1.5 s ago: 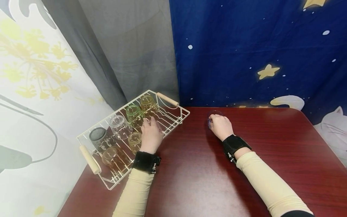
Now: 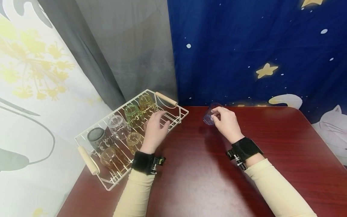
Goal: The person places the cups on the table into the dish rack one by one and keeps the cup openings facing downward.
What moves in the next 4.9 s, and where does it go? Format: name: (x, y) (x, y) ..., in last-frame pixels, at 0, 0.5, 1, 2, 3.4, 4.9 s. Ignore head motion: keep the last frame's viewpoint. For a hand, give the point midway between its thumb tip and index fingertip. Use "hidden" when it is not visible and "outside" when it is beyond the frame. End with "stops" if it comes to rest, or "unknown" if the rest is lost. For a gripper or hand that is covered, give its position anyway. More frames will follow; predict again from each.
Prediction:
blue glass cup: (212, 115) (208, 116) (205, 119) (197, 127) (196, 127) (171, 111)
left hand: (170, 117) (179, 117) (189, 121) (193, 124) (192, 121) (172, 104)
right hand: (215, 114) (216, 115) (215, 120) (207, 130) (206, 134) (200, 145)

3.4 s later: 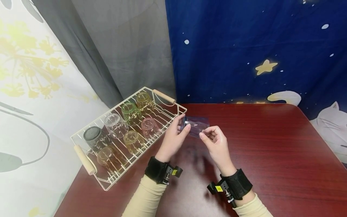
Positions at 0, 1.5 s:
blue glass cup: (195, 126) (169, 109)
left hand: (191, 120) (170, 102)
right hand: (205, 132) (199, 143)

